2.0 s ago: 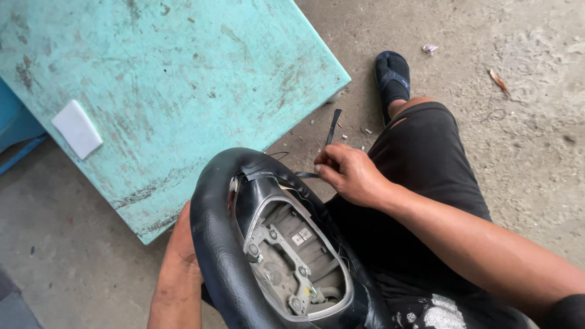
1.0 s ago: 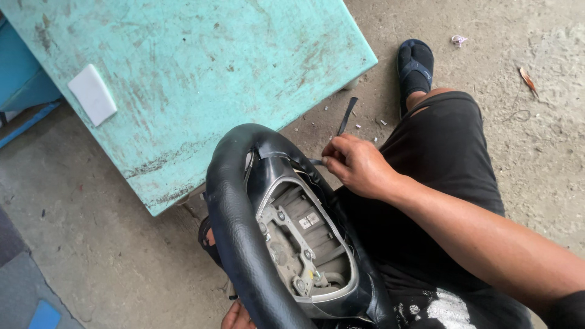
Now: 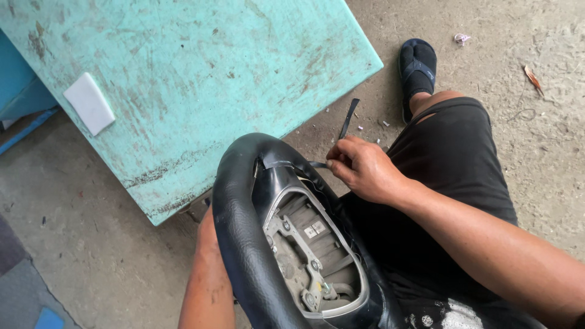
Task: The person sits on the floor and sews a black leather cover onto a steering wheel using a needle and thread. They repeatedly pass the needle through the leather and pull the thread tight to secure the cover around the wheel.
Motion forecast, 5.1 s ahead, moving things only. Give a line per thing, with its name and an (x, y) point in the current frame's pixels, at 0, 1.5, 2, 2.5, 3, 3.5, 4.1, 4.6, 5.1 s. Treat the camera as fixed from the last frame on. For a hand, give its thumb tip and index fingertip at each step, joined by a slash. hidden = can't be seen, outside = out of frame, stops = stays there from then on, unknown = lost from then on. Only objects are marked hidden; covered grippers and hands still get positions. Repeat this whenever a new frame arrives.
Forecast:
curved needle: hidden (256, 214) (278, 181) (328, 161) (290, 156) (288, 154) (270, 176) (274, 174) (275, 175)
black sewing thread: hidden hidden (266, 211) (318, 189) hidden hidden (267, 188) hidden hidden
left hand: (242, 180)/(246, 173) (201, 233)/(208, 208) (185, 225)/(186, 211) (233, 166)/(238, 155) (253, 187)/(250, 176) (255, 185)/(246, 168) (256, 192)/(252, 175) (257, 189)/(252, 171) (260, 192)/(253, 169)
right hand: (331, 165)/(332, 160) (261, 223)/(256, 219) (295, 188)/(282, 179) (334, 170)/(328, 149) (302, 159)/(302, 160) (299, 157)/(304, 155) (299, 190)/(281, 176) stops

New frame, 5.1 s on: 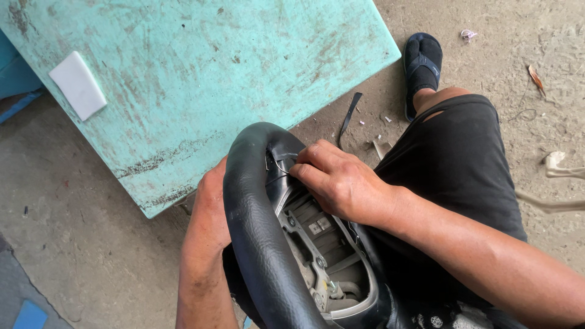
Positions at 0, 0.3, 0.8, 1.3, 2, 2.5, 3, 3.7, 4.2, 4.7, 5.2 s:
curved needle: (281, 168) (281, 168) (282, 167) (286, 157) (287, 155) (279, 148) (264, 164) (264, 164) (266, 151) (325, 156) (388, 161)
black sewing thread: hidden hidden hidden (282, 174) hidden hidden hidden (204, 159) (198, 159) (342, 154) (389, 157)
left hand: (263, 185)/(256, 161) (264, 185)/(260, 162) (264, 185)/(258, 160) (266, 182)/(258, 154) (266, 179)/(261, 157) (257, 167)/(258, 160) (252, 167)/(257, 160) (184, 173)/(201, 169) (172, 173)/(183, 171) (225, 169)/(231, 153) (241, 166)/(250, 165)
right hand: (309, 185)/(291, 169) (308, 185)/(293, 169) (310, 188)/(292, 171) (313, 178)/(300, 164) (297, 159)/(309, 163) (290, 149)/(295, 157) (304, 149)/(304, 126) (283, 151)/(280, 144) (290, 149)/(287, 143) (404, 154)/(405, 151) (453, 176)/(451, 163)

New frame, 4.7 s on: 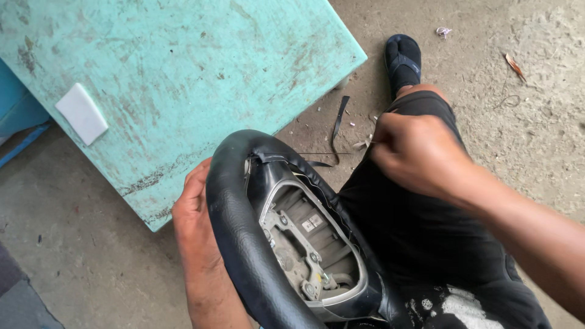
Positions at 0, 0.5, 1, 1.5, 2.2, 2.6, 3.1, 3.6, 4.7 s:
steering wheel with black leather cover: (288, 233) (290, 232) (291, 232) (290, 230) (320, 221) (369, 177) (388, 150) (372, 164) (367, 173)
curved needle: (327, 156) (384, 155) (430, 154) stops
black sewing thread: (329, 154) (374, 152) (288, 163) (292, 162) (307, 132) (313, 118) (346, 106) (333, 110) hidden
left hand: (218, 176)/(223, 161) (236, 174)/(244, 172) (223, 176)/(233, 163) (210, 179)/(218, 171) (260, 158)/(264, 150) (274, 148)/(272, 136) (296, 122)/(297, 119) (281, 136)/(282, 136) (236, 131)/(253, 143)
right hand: (387, 148)/(388, 144) (435, 163)/(433, 152) (298, 170)/(297, 165) (308, 164)/(310, 175) (334, 123)/(322, 134) (368, 101)/(355, 108) (385, 97)/(382, 118) (397, 83)/(385, 104) (313, 122)/(314, 119)

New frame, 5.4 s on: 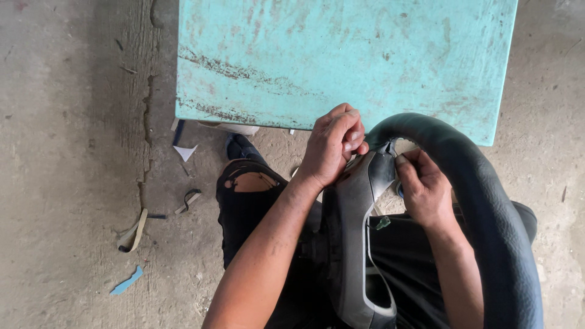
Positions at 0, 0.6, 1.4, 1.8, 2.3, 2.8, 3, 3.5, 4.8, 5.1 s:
steering wheel with black leather cover: (419, 224) (404, 224) (415, 220) (416, 225) (411, 223) (411, 223) (411, 223) (416, 226) stops
curved needle: (404, 234) (404, 234) (404, 234) (404, 234) (404, 234) (404, 234) hidden hidden (417, 173) (405, 155)
black sewing thread: hidden hidden hidden hidden (319, 146) (324, 179) (423, 204) (423, 200) hidden hidden
left hand: (355, 113)/(350, 130) (391, 141)/(371, 133) (389, 138)/(371, 138) (379, 137)/(363, 142) (263, 152)/(259, 175) (231, 243)/(240, 246) (217, 233)/(222, 226) (384, 170)/(371, 138) (371, 147)/(372, 142) (368, 147)/(373, 143)
right hand: (400, 160)/(398, 165) (394, 159)/(392, 163) (402, 147)/(400, 155) (403, 149)/(402, 157) (432, 174)/(416, 173) (440, 238)/(435, 236) (462, 260)/(460, 257) (503, 288)/(496, 280) (425, 184)/(428, 193) (407, 159)/(402, 168)

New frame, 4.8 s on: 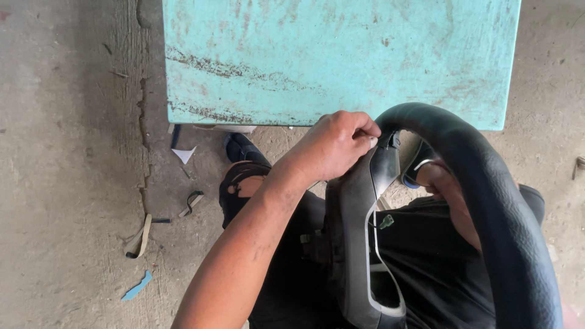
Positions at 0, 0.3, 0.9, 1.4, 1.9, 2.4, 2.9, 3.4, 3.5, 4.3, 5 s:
curved needle: (423, 162) (408, 143) (398, 138) (394, 138) (393, 140) (392, 140) (393, 138) (393, 140) (392, 139) (392, 141) (382, 138)
left hand: (375, 139)/(375, 134) (372, 139)/(376, 135) (370, 138)/(377, 135) (372, 140)/(378, 139) (364, 142)/(375, 139) (364, 142)/(376, 137) (361, 143)/(375, 139) (362, 144)/(376, 140) (363, 143)/(377, 139) (358, 147)/(376, 137) (374, 139)/(369, 138)
right hand: (433, 174)/(436, 183) (413, 149)/(408, 159) (402, 152)/(402, 160) (399, 146)/(398, 153) (400, 144)/(400, 158) (402, 145)/(402, 159) (404, 145)/(410, 158) (403, 145)/(407, 159) (403, 144)/(407, 158) (402, 144)/(411, 159) (395, 144)/(399, 159)

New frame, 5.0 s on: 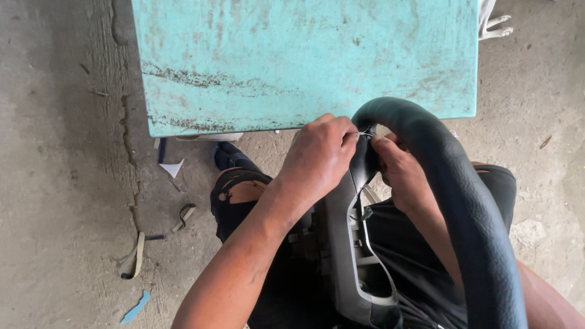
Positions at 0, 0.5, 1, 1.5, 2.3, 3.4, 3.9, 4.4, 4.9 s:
steering wheel with black leather cover: (407, 215) (405, 215) (408, 211) (406, 210) (405, 215) (402, 227) (409, 222) stops
curved needle: (364, 133) (365, 136) (366, 135) (372, 130) (356, 138) (352, 129) (308, 166) (256, 210) (261, 266)
black sewing thread: hidden hidden hidden hidden hidden hidden hidden (305, 175) (310, 201)
left hand: (356, 136)/(352, 135) (361, 163)/(353, 141) (364, 167)/(354, 139) (339, 154)/(336, 140) (350, 138)/(355, 134) (342, 133)/(342, 129) (330, 130)/(328, 130) (253, 228)/(251, 230) (259, 279)/(259, 278)
right hand: (377, 139)/(383, 152) (375, 141)/(379, 153) (376, 135)/(381, 148) (371, 136)/(377, 147) (378, 136)/(379, 145) (367, 146)/(365, 135) (386, 157)/(381, 141) (446, 170)/(440, 166) (417, 168)/(417, 162)

